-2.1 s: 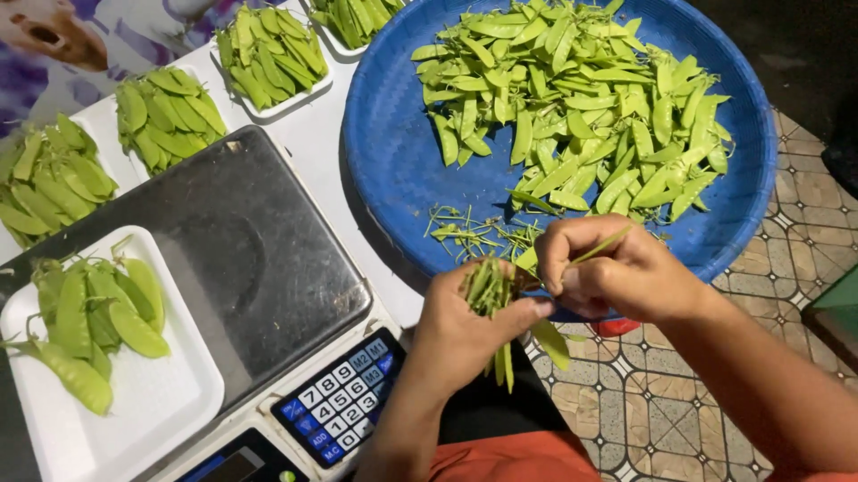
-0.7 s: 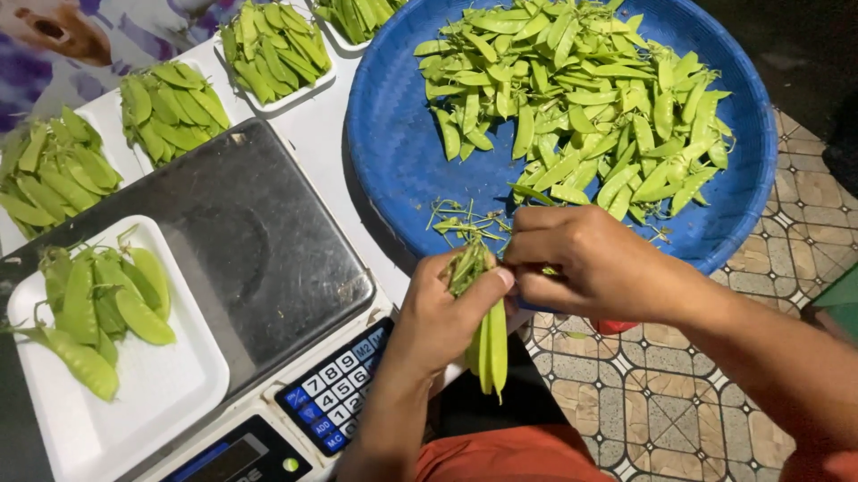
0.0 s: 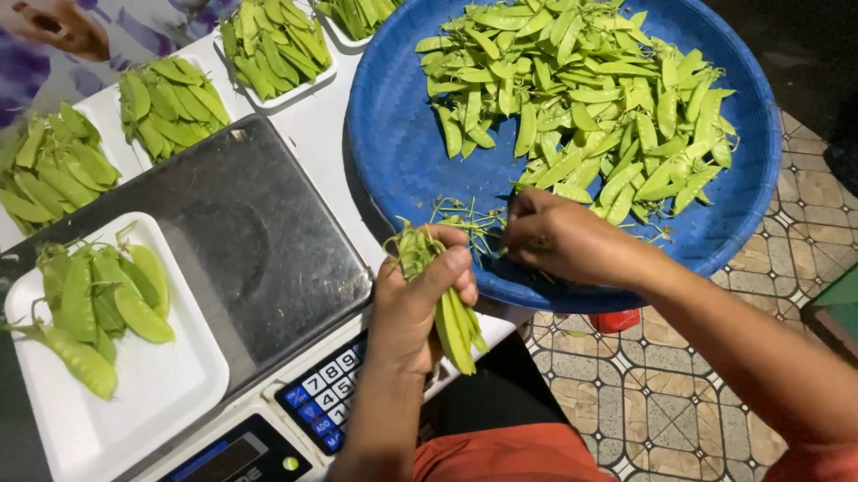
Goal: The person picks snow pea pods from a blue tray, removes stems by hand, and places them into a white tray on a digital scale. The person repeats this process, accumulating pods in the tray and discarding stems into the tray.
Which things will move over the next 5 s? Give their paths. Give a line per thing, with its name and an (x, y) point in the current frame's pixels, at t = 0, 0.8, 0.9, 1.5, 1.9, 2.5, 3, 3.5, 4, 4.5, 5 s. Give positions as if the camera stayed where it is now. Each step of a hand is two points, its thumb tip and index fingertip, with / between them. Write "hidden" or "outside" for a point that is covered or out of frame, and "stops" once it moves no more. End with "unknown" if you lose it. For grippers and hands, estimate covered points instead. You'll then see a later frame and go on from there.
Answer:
bunch of snow pea pods: (440, 288) (451, 296) (453, 296) (468, 273) (449, 287) (466, 269) (453, 284) (468, 257) (440, 296) (232, 369) (117, 317)
left hand: (466, 252)/(461, 239) (463, 252)/(471, 244) (464, 248)/(467, 236) (499, 252)/(487, 245) (465, 238)/(456, 244) (515, 238)/(485, 234) (469, 243)/(456, 233) (520, 239)/(481, 223) (487, 270)/(460, 251) (250, 318)/(232, 315) (90, 297)/(45, 285)
right hand: (523, 255)/(510, 256) (540, 197)/(537, 185) (540, 184)/(537, 180) (541, 191)/(524, 191) (528, 206)/(521, 199) (511, 223)/(502, 224) (540, 190)/(536, 179) (504, 213)/(506, 212) (465, 244)/(461, 239) (293, 361)/(288, 344) (166, 312)/(167, 286)

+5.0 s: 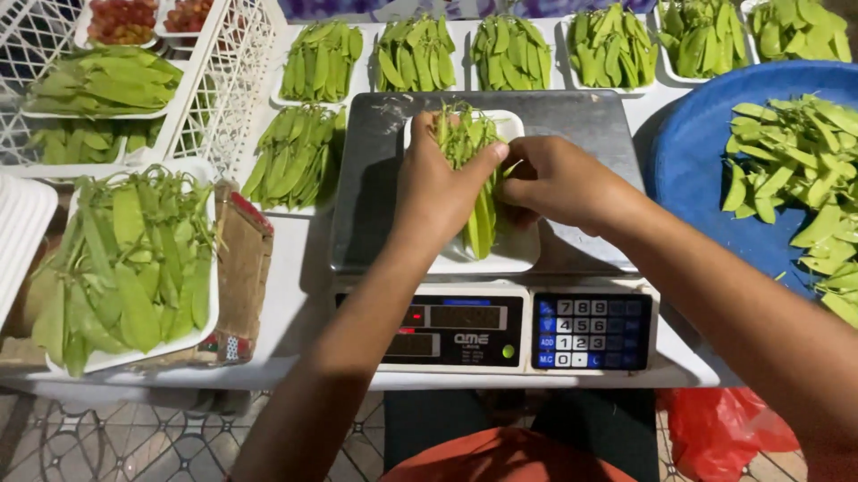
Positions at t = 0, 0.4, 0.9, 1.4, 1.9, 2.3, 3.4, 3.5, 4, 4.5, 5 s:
bunch of snow pea pods: hidden hidden hidden hidden hidden hidden (832, 293) (803, 270) (770, 287) (779, 301) (781, 302)
pile of loose snow pea pods: (807, 181) (807, 181) (807, 181) (807, 181) (807, 181) (807, 181) (807, 181) (807, 181) (807, 181) (807, 181) outside
left hand: (505, 149)/(452, 127) (497, 158)/(444, 115) (459, 191)/(438, 163) (458, 194)/(453, 164) (465, 167)/(453, 146) (505, 268)/(469, 318) (839, 314)/(842, 317) (823, 292)/(826, 277) (785, 308)/(796, 300) (769, 268)/(793, 301) (782, 273)/(793, 267)
right hand: (502, 191)/(494, 175) (528, 194)/(515, 175) (486, 209)/(484, 198) (534, 195)/(524, 181) (572, 195)/(561, 189) outside outside outside (830, 334)/(823, 310) (845, 329)/(829, 325) (854, 275)/outside

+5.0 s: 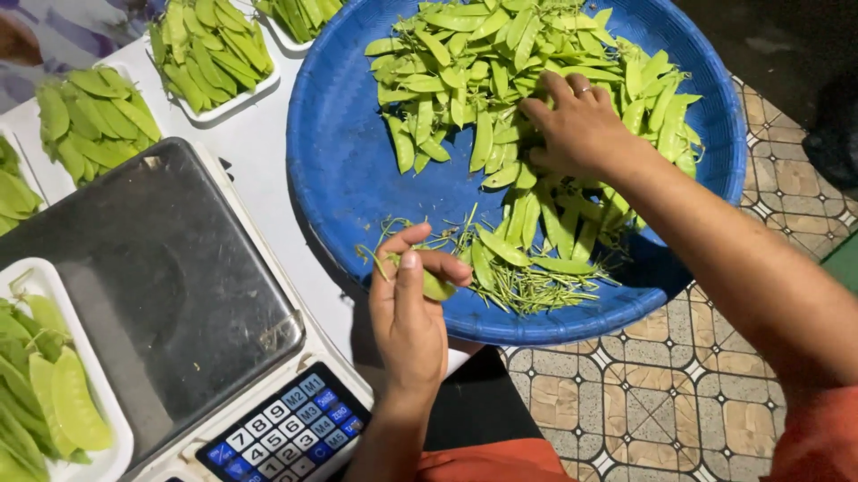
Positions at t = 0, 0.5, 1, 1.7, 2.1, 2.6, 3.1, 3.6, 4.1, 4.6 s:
bunch of snow pea pods: (429, 280) (423, 279) (408, 273) (447, 280) (451, 282) (447, 281) (450, 281) (448, 281) (452, 281) (437, 297)
pile of loose snow pea pods: (534, 99) (532, 103) (532, 103) (536, 101) (532, 107) (520, 120) (513, 132) (531, 128) (529, 128) (524, 126)
left hand: (409, 257)/(427, 234) (411, 257)/(423, 237) (410, 242)/(407, 225) (459, 261)/(468, 259) (464, 270)/(476, 267) (460, 273)/(472, 272) (466, 272)/(478, 271) (464, 274)/(475, 273) (466, 275)/(479, 273) (444, 276)/(463, 266)
right hand: (533, 161)/(520, 103) (526, 182)/(531, 183) (481, 235)/(480, 231) (418, 111)/(408, 19) (435, 160)/(416, 114) (479, 40)/outside (452, 119)/(483, 95) (584, 25)/outside (570, 61)/(580, 73) (452, 134)/(419, 135)

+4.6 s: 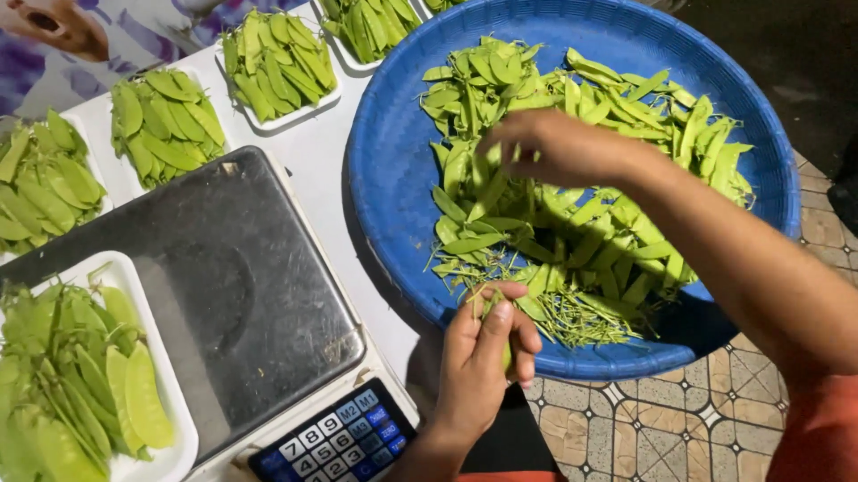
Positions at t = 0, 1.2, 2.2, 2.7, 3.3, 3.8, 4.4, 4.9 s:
bunch of snow pea pods: (496, 325) (464, 311) (479, 300) (497, 334) (504, 317) (475, 330) (392, 314) (432, 309)
left hand: (506, 306)/(524, 296) (472, 289)/(470, 271) (514, 296)/(503, 287) (536, 335)/(533, 343) (545, 295)/(519, 313) (504, 303)/(504, 318) (403, 273)/(387, 283) (488, 293)/(456, 274)
right hand: (513, 164)/(480, 162) (525, 232)/(525, 229) (522, 282)/(520, 289) (545, 296)/(556, 324) (521, 270)/(524, 274) (552, 206)/(543, 219) (489, 266)/(485, 248) (476, 284)/(467, 279)

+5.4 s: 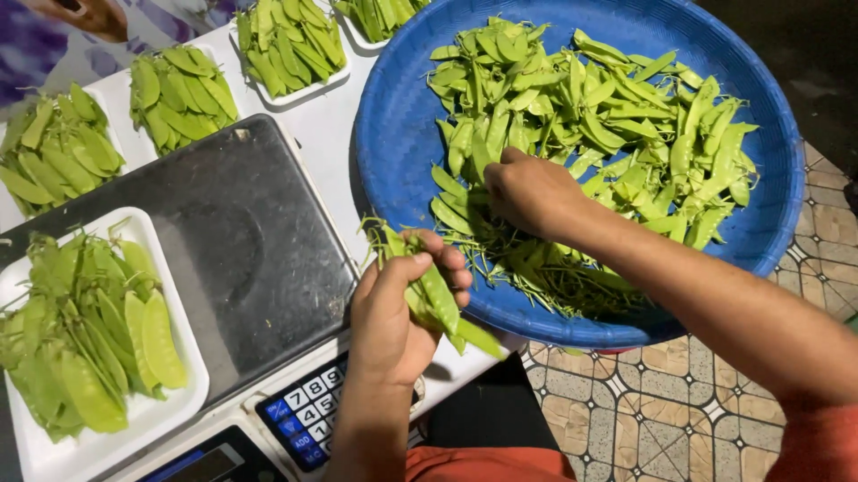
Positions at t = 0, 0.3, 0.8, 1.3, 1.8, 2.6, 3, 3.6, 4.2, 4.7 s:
bunch of snow pea pods: (422, 281) (405, 275) (431, 265) (451, 274) (428, 274) (414, 277) (412, 272) (405, 282) (432, 256) (409, 276)
left hand: (429, 256)/(440, 243) (406, 231)/(416, 223) (499, 264)/(474, 240) (498, 277)/(482, 268) (477, 265)/(470, 265) (421, 245)/(428, 247) (428, 236)/(424, 219) (406, 240)/(406, 235) (484, 252)/(461, 233) (399, 236)/(419, 230)
right hand: (495, 201)/(497, 194) (497, 189)/(488, 186) (476, 253)/(466, 241) (504, 260)/(498, 272) (495, 268)/(491, 275) (523, 271)/(491, 259) (481, 254)/(476, 242) (498, 225)/(494, 224) (475, 198)/(466, 195) (492, 214)/(493, 209)

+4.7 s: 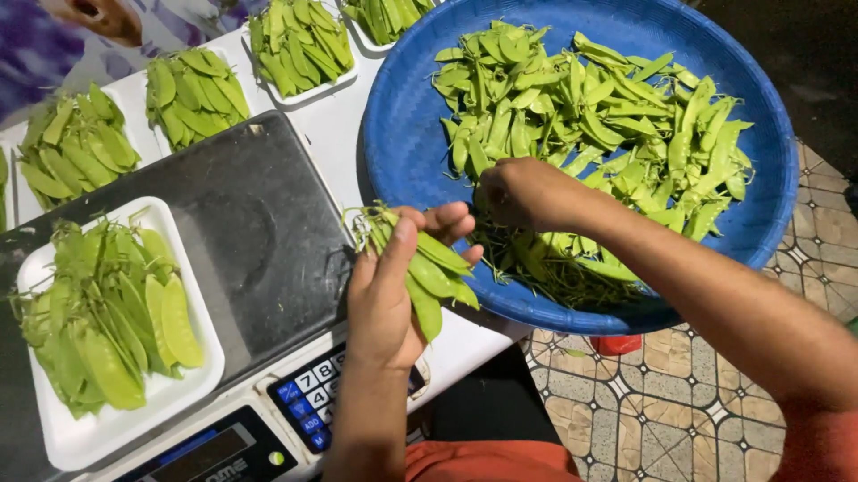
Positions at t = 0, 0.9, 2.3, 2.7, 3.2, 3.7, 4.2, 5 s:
bunch of snow pea pods: (416, 265) (455, 254) (420, 262) (427, 276) (413, 275) (427, 259) (418, 275) (422, 275)
left hand: (406, 226)/(425, 220) (487, 245)/(471, 229) (450, 238)/(422, 213) (441, 247)/(426, 241) (440, 246)/(433, 229) (471, 242)/(448, 209) (429, 240)/(433, 229) (430, 241)/(427, 228)
right hand: (494, 210)/(496, 206) (490, 233)/(489, 228) (481, 242)/(486, 245) (501, 174)/(508, 178) (523, 159)/(522, 152) (473, 234)/(459, 228) (503, 198)/(498, 185) (490, 192)/(492, 188)

